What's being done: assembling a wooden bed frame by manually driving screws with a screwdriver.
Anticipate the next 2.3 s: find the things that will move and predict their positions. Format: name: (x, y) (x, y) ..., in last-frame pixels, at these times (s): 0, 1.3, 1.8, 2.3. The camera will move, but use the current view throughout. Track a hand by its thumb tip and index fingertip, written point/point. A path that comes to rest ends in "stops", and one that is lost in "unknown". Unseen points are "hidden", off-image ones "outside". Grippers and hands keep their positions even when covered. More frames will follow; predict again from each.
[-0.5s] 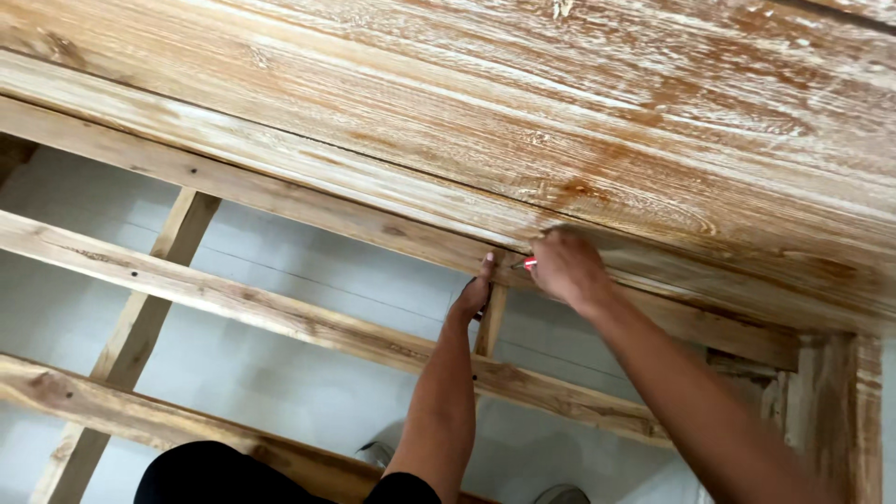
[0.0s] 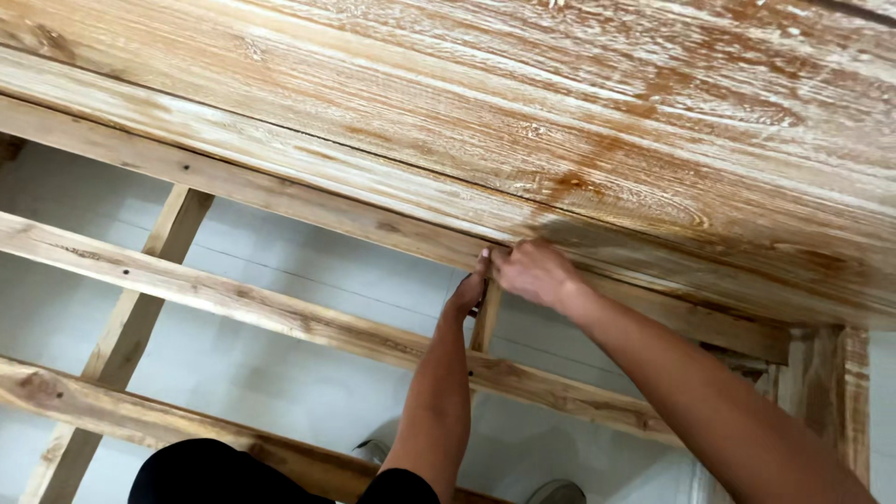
red-handled screwdriver: hidden (539, 267) (513, 263) (508, 263)
right hand: (521, 266)/(516, 270) (531, 274)/(554, 273) (532, 271)/(537, 280) (517, 242)/(520, 255)

